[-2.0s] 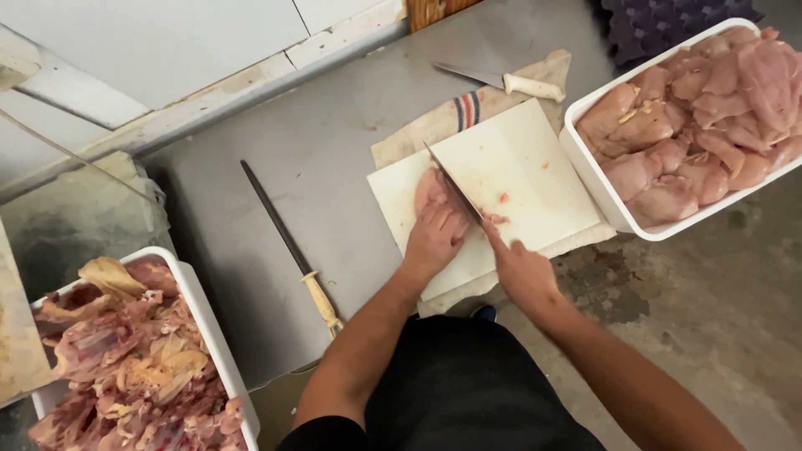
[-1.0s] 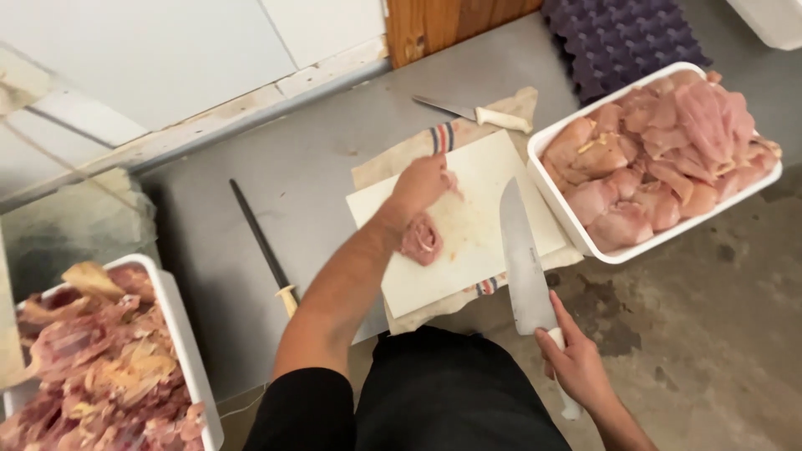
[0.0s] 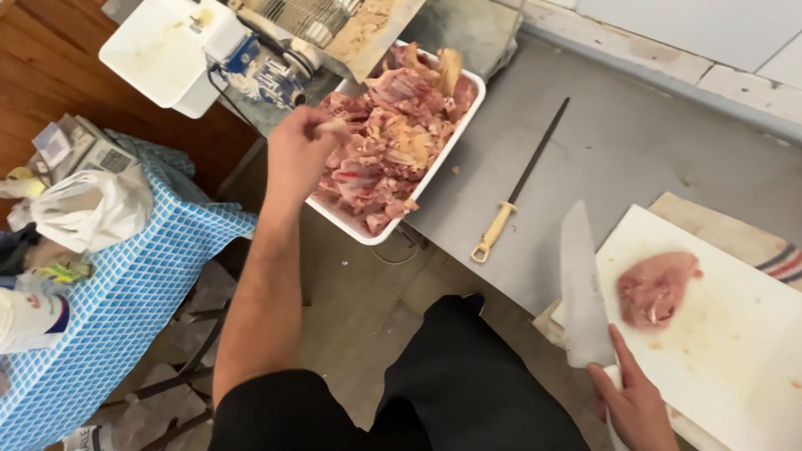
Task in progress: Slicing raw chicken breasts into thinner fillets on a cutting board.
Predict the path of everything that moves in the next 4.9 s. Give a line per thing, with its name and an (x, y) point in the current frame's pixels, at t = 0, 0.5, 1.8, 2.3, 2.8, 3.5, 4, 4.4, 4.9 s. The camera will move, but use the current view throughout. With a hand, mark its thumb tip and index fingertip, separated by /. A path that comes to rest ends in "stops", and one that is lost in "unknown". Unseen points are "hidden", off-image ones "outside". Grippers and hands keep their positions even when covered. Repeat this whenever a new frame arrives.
large white-handled chef's knife: (586, 319) (621, 340) (623, 357) (696, 403) outside outside outside outside (686, 390)
raw chicken breast: (654, 289) (654, 289) (654, 289) (654, 289) (677, 301) (761, 353) (740, 344) (735, 347) (741, 338)
left hand: (335, 131)/(339, 132) (415, 169)/(421, 155) (390, 72)/(398, 75) (598, 188)/(597, 163) (671, 289)/(661, 294) (727, 383)/(789, 345) (742, 338)/(770, 329) (705, 329)/(726, 334) (709, 338)/(746, 328)
right hand: (592, 368)/(611, 326) (616, 388)/(645, 356) (614, 404)/(651, 376) (662, 448)/(715, 434) outside outside outside outside (648, 401)/(691, 408)

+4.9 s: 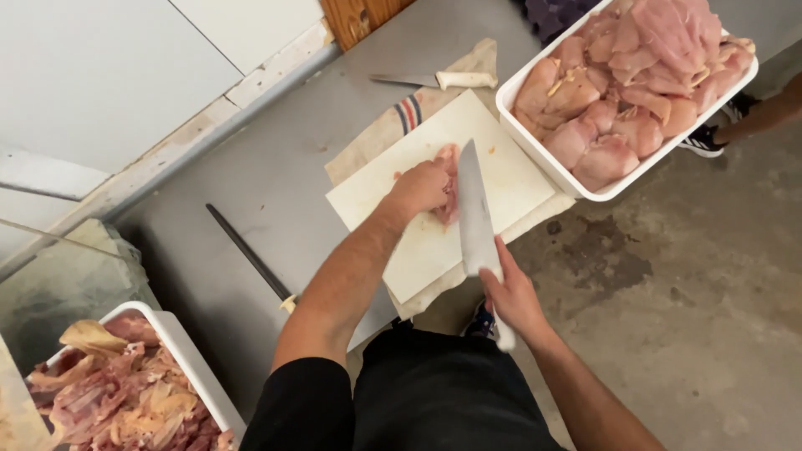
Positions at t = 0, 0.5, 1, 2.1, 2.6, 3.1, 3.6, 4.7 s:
large white-handled chef's knife: (479, 238) (455, 271) (450, 239) (451, 244) (455, 280) (442, 249) (429, 219) (487, 263)
raw chicken breast: (447, 185) (439, 176) (428, 171) (449, 181) (448, 185) (447, 186) stops
teardrop-shaped chicken fillet: hidden hidden hidden hidden hidden (416, 184) (414, 184) (348, 199)
left hand: (445, 201)/(445, 170) (434, 186)/(432, 178) (435, 189)/(435, 174) (472, 200)/(451, 168) (443, 186)/(435, 155) (410, 178)/(413, 174) (406, 177)/(410, 169) (386, 183)/(399, 169)
right hand: (480, 273)/(495, 238) (459, 313)/(470, 267) (450, 275)/(466, 241) (448, 266)/(463, 232) (469, 324)/(477, 283) (446, 287)/(459, 252) (427, 253)/(444, 218) (492, 313)/(509, 274)

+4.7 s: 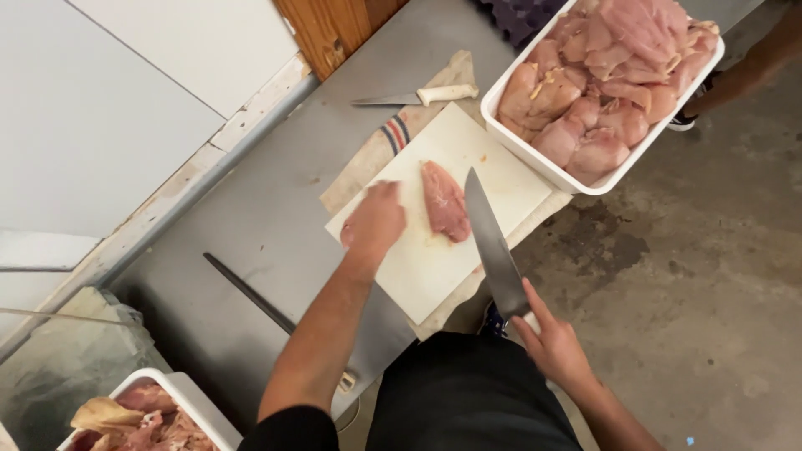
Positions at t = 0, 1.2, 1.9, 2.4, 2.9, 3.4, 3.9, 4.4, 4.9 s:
large white-handled chef's knife: (503, 273) (506, 202) (505, 198) (503, 213) (499, 240) (497, 271) (523, 316) (497, 267) (471, 285)
raw chicken breast: (445, 202) (455, 211) (466, 205) stops
teardrop-shaped chicken fillet: (351, 229) (368, 224) stops
left hand: (389, 208)/(399, 192) (439, 249)/(436, 234) (499, 217)/(479, 184) (504, 224)/(474, 183) (506, 229)/(473, 183) (506, 232)/(471, 186) (482, 212)/(471, 187) (412, 203)/(415, 201) (407, 200)/(414, 203)
right hand: (516, 323)/(526, 280) (524, 235)/(523, 204) (518, 229)/(520, 197) (515, 250)/(518, 215) (514, 276)/(514, 238) (519, 303)/(513, 265) (554, 341)/(537, 302) (520, 300)/(518, 260) (486, 331)/(492, 289)

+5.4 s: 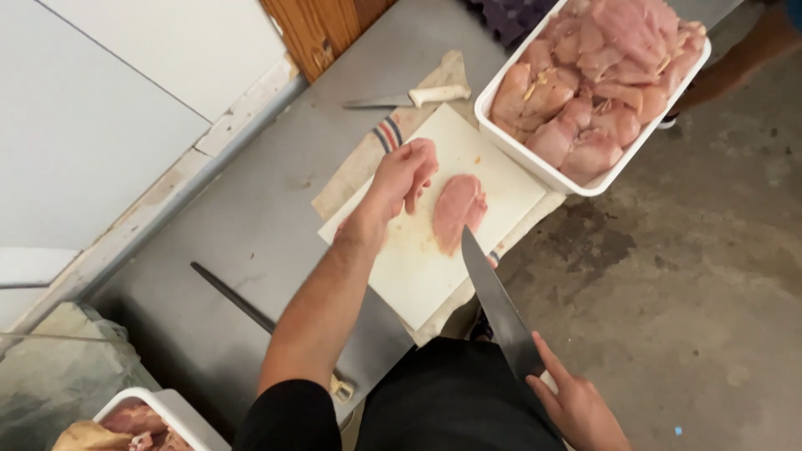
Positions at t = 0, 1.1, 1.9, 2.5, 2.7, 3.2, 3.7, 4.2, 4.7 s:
large white-handled chef's knife: (509, 332) (502, 193) (497, 206) (500, 248) (507, 260) (560, 296) (479, 240) (466, 240) (509, 309)
left hand: (424, 148)/(423, 169) (488, 200)/(476, 179) (512, 213)/(471, 177) (514, 218)/(471, 177) (510, 213)/(473, 176) (454, 187)/(455, 202) (411, 206)/(415, 204) (413, 197)/(417, 202) (407, 202)/(412, 211)
right hand: (531, 382)/(537, 334) (518, 221)/(516, 188) (505, 238)/(521, 232) (510, 278)/(527, 267) (516, 287)/(532, 275) (591, 326)/(589, 302) (490, 274)/(504, 278) (480, 270)/(495, 270) (534, 348)/(550, 346)

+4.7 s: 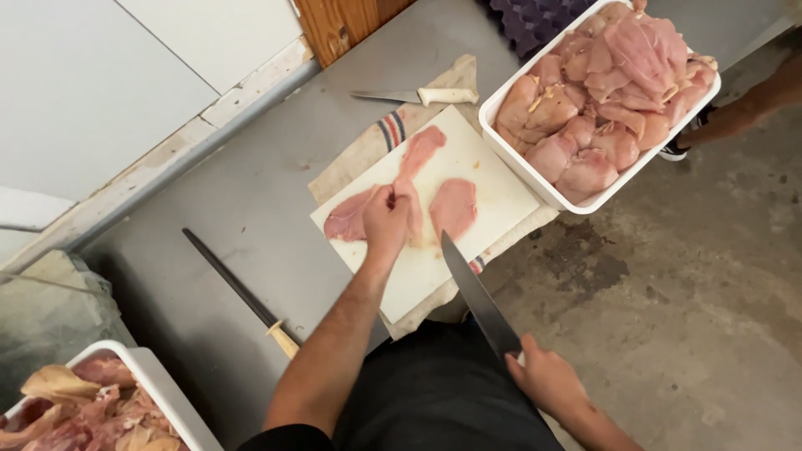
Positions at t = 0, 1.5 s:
large white-handled chef's knife: (489, 316) (488, 250)
thin pale chicken fillet: (410, 209) (406, 189)
left hand: (401, 197)/(405, 206) (204, 344)/(196, 345)
right hand: (508, 357)/(524, 357) (508, 283)/(523, 292)

